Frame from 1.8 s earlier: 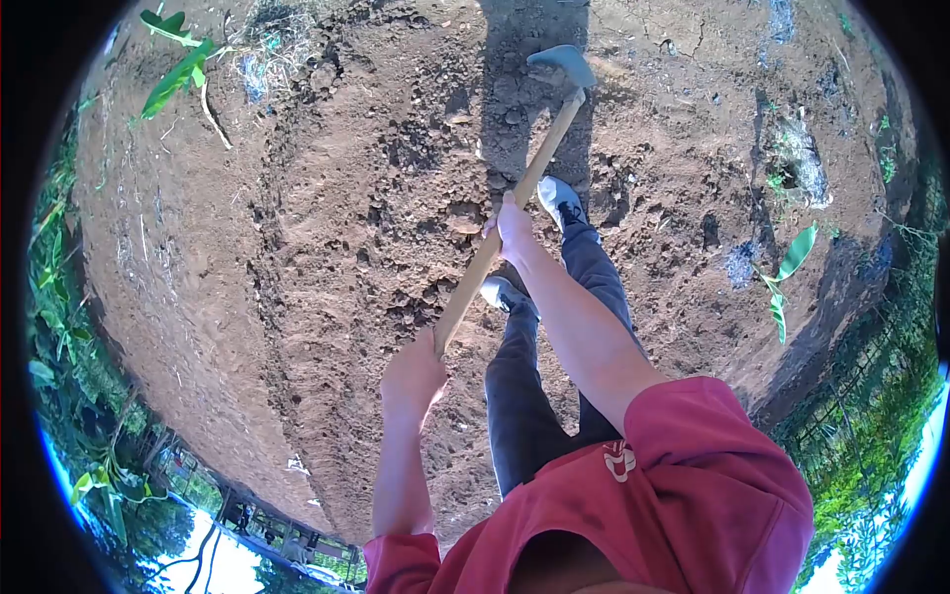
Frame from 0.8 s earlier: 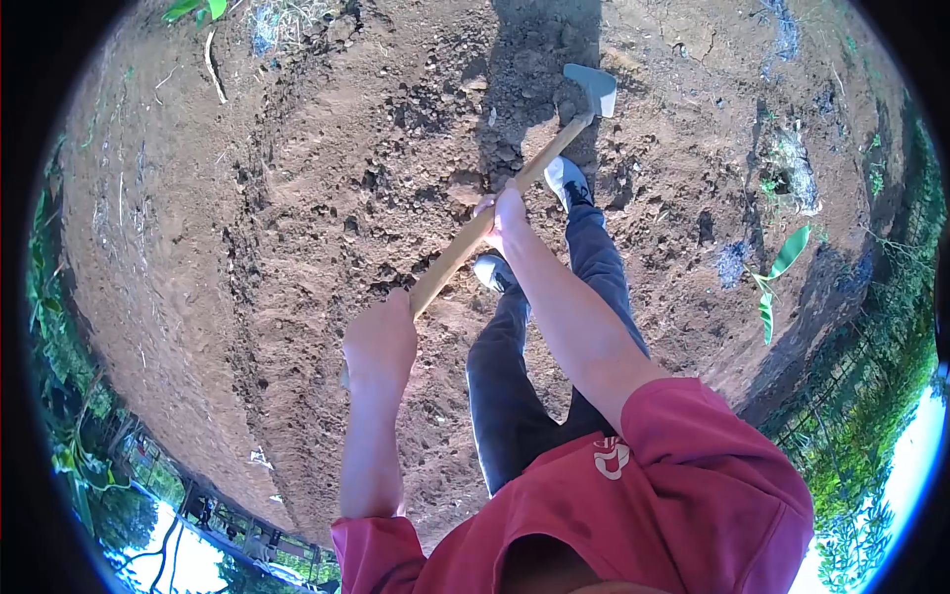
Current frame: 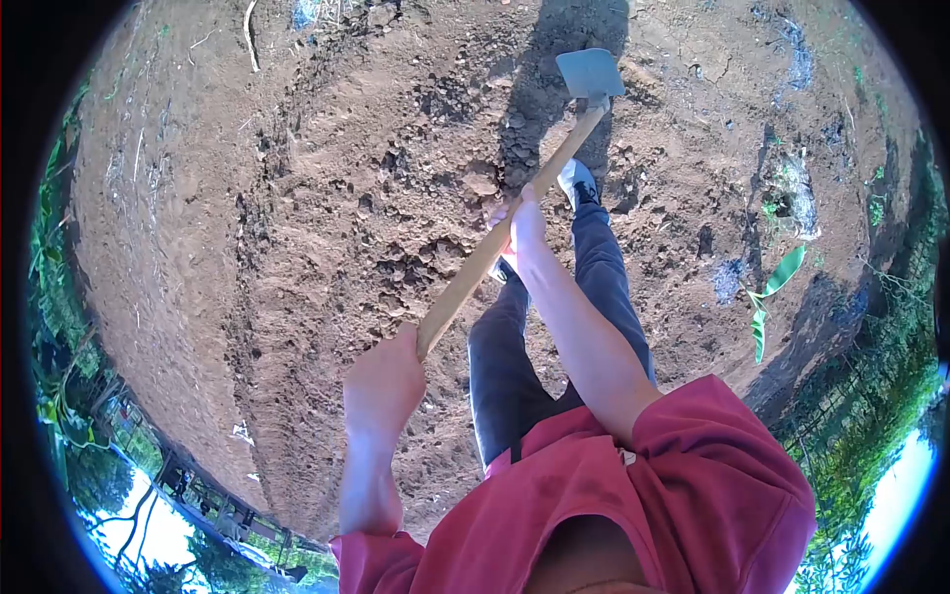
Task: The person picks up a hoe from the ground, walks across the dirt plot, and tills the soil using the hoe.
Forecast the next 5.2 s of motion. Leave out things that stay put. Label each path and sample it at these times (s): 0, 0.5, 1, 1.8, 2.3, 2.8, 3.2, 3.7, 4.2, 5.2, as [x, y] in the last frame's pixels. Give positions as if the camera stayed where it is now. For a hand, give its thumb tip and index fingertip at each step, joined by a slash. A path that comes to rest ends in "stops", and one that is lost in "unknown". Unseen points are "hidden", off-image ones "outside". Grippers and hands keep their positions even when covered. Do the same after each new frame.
wooden-handled hoe: [534, 190] [498, 225] [442, 260] [644, 128] [616, 92] [579, 95] [579, 113] [514, 197] [469, 135] [465, 262]
left hand: [411, 352]/[406, 350] [406, 336]/[403, 335] [365, 416]/[364, 410] [560, 209]/[554, 207] [529, 136]/[526, 135] [467, 202]/[457, 193] [482, 275]/[468, 262] [479, 387]/[464, 378] [499, 290]/[488, 291] [524, 382]/[518, 375]
right hand: [531, 185]/[513, 200] [503, 214]/[490, 227] [458, 242]/[446, 261] [653, 118]/[638, 127] [618, 96]/[603, 101] [563, 109]/[544, 124] [572, 124]/[556, 144] [508, 194]/[512, 211] [473, 139]/[481, 150] [471, 261]/[483, 269]

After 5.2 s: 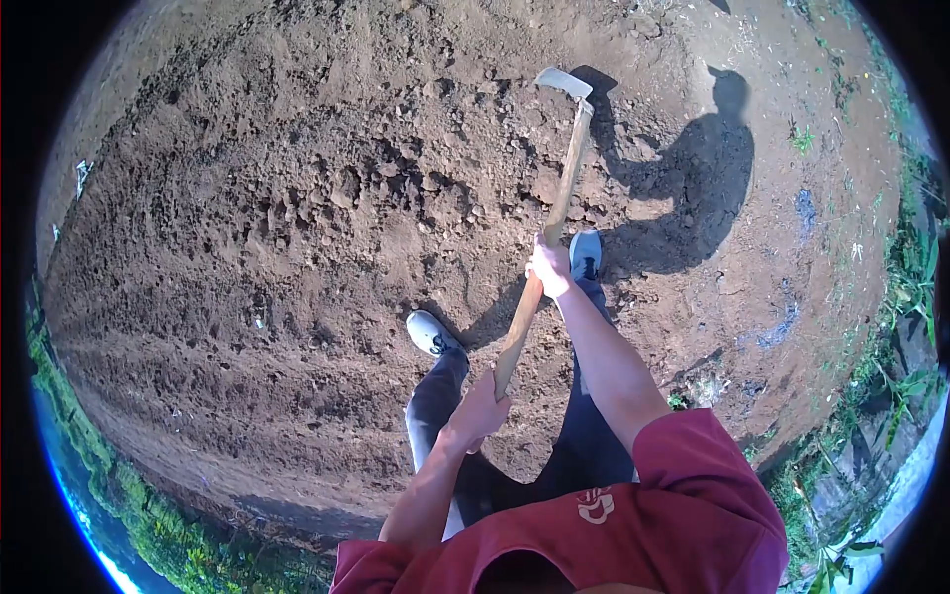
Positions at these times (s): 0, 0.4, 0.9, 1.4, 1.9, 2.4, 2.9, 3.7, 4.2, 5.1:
wooden-handled hoe: [555, 227] [583, 207] [537, 198] [492, 267] [472, 177] [418, 287] [423, 176] [409, 274] [471, 175] [451, 237]
left hand: [507, 397]/[495, 383] [515, 386]/[501, 376] [487, 343]/[476, 335] [453, 453]/[440, 443] [440, 324]/[432, 313] [402, 457]/[392, 447] [411, 344]/[404, 335] [402, 460]/[392, 449] [442, 344]/[432, 333] [422, 418]/[412, 401]
right hand: [537, 232]/[536, 249] [572, 206]/[567, 221] [527, 200]/[522, 217] [485, 268]/[484, 286] [471, 171]/[470, 188] [415, 285]/[418, 306] [426, 173]/[428, 194] [402, 281]/[403, 302] [458, 179]/[457, 197] [438, 242]/[439, 260]

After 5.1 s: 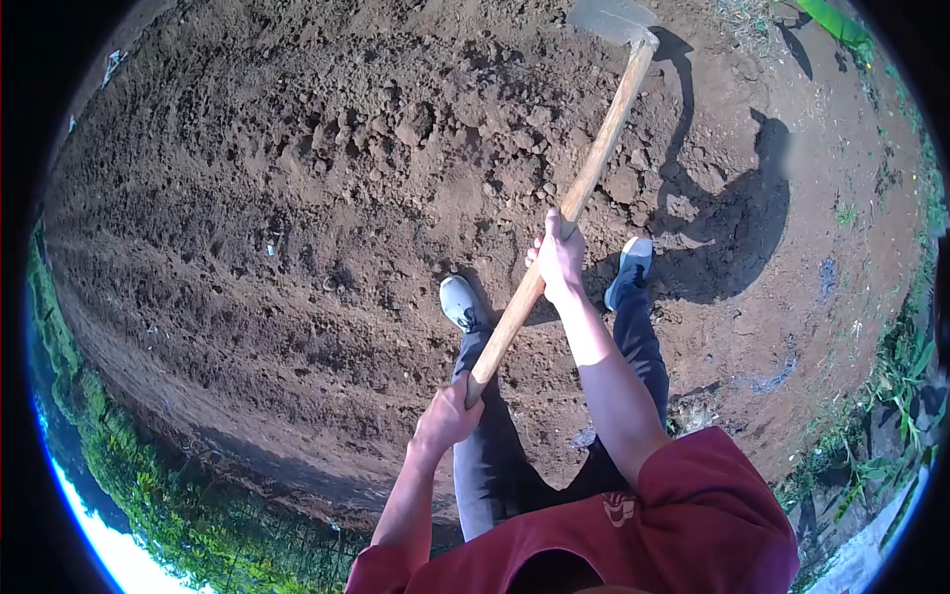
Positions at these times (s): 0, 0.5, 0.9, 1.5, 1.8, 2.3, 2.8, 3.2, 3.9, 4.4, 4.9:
wooden-handled hoe: [570, 209] [547, 216] [524, 269] [648, 212] [647, 243] [663, 261] [624, 229] [645, 279] [723, 248] [675, 270] [697, 319]
left hand: [481, 399]/[470, 377] [486, 387]/[477, 373] [456, 473]/[442, 456] [583, 354]/[568, 339] [574, 408]/[557, 394] [560, 441]/[547, 424] [597, 394]/[582, 383] [596, 462]/[583, 453] [636, 386]/[625, 373] [620, 411]/[607, 396] [603, 462]/[594, 444]
right hand: [553, 210]/[546, 230] [529, 219]/[523, 238] [499, 286]/[496, 303] [626, 208]/[619, 223] [618, 244]/[612, 260] [642, 261]/[632, 275] [604, 231]/[600, 247] [619, 293]/[615, 309] [706, 242]/[696, 252] [651, 266]/[646, 282] [681, 319]/[670, 327]

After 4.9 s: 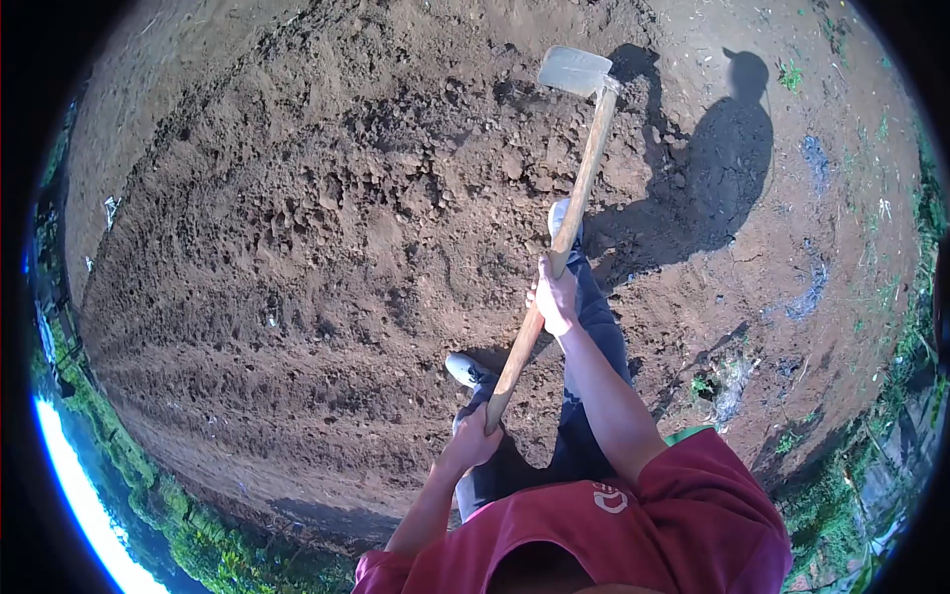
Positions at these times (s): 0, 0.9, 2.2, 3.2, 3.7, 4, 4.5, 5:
wooden-handled hoe: [561, 245] [561, 233] [647, 186] [706, 162] [666, 215] [672, 238] [639, 157] [648, 247]
left hand: [500, 425]/[489, 408] [516, 386]/[508, 373] [610, 314]/[599, 306] [628, 280]/[614, 269] [600, 342]/[585, 330] [575, 384]/[560, 368] [604, 270]/[590, 266] [591, 403]/[577, 391]
right hand: [544, 253]/[541, 266] [545, 231]/[541, 250] [630, 186]/[626, 203] [691, 159]/[680, 171] [648, 215]/[641, 228] [655, 235]/[645, 246] [626, 155]/[620, 171] [632, 237]/[623, 252]

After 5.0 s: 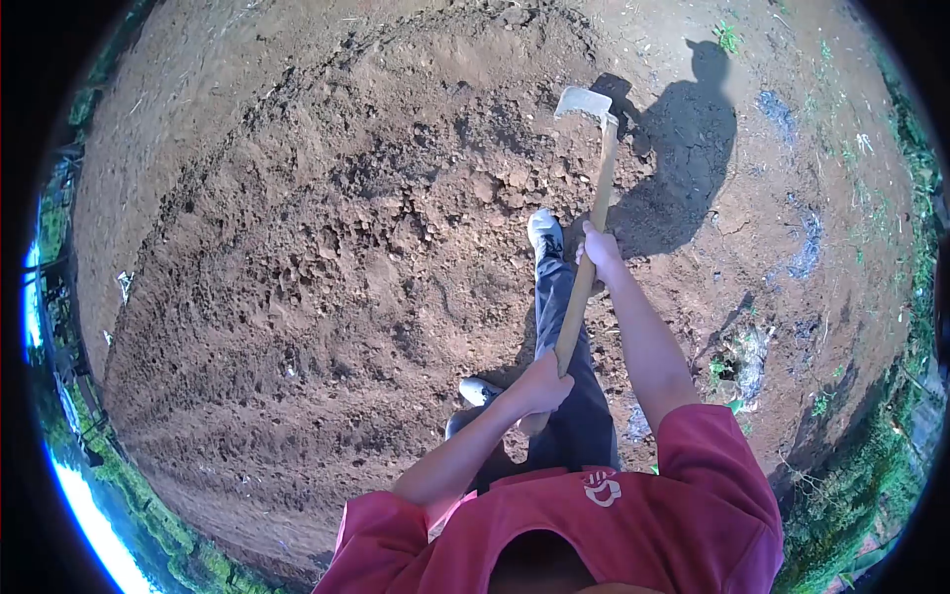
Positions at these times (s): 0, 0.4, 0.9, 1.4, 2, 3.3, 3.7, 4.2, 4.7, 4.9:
wooden-handled hoe: [597, 221] [565, 255] [550, 127] [499, 166] [497, 222] [362, 304] [364, 295] [365, 199] [335, 216] [300, 249]
left hand: [571, 376]/[558, 369] [491, 429]/[479, 414] [512, 267]/[501, 263] [469, 285]/[463, 282] [445, 385]/[437, 380] [375, 437]/[372, 428] [365, 443]/[360, 434] [320, 337]/[321, 334] [289, 320]/[291, 316] [279, 350]/[280, 344]
right hand: [586, 220]/[583, 236] [551, 245]/[544, 259] [545, 135]/[542, 151] [497, 177]/[497, 191] [495, 229]/[493, 245] [375, 290]/[381, 301] [381, 277]/[389, 287] [385, 195]/[387, 211] [355, 211]/[356, 225] [315, 242]/[320, 253]

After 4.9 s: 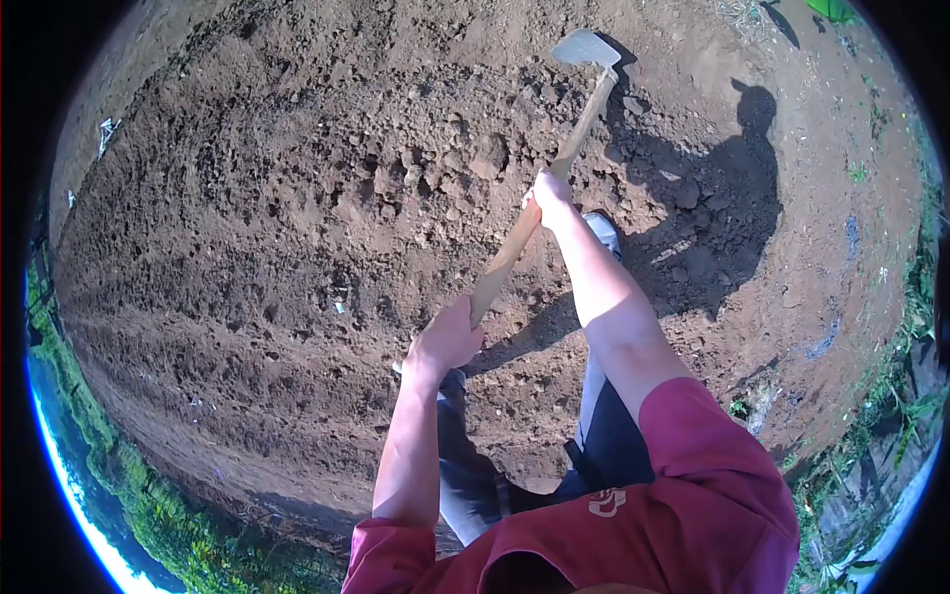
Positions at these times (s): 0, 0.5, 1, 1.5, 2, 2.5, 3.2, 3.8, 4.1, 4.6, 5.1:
wooden-handled hoe: [560, 169] [501, 264] [566, 173] [479, 225] [463, 274] [438, 167] [426, 301] [547, 158] [517, 244] [495, 265] [446, 253]
left hand: [479, 323]/[468, 309] [466, 448]/[455, 439] [507, 365]/[497, 352] [472, 405]/[460, 395] [445, 469]/[433, 460] [456, 329]/[450, 328] [438, 488]/[428, 478] [510, 349]/[501, 342] [488, 428]/[477, 416] [456, 459]/[443, 448] [444, 421]/[435, 409]
right hand: [547, 162]/[541, 179] [493, 262]/[492, 281] [557, 171]/[557, 189] [471, 227]/[473, 246] [460, 274]/[463, 295] [445, 160]/[450, 181] [431, 298]/[439, 312] [539, 161]/[535, 184] [507, 249]/[505, 270] [482, 264]/[481, 283] [444, 246]/[447, 263]

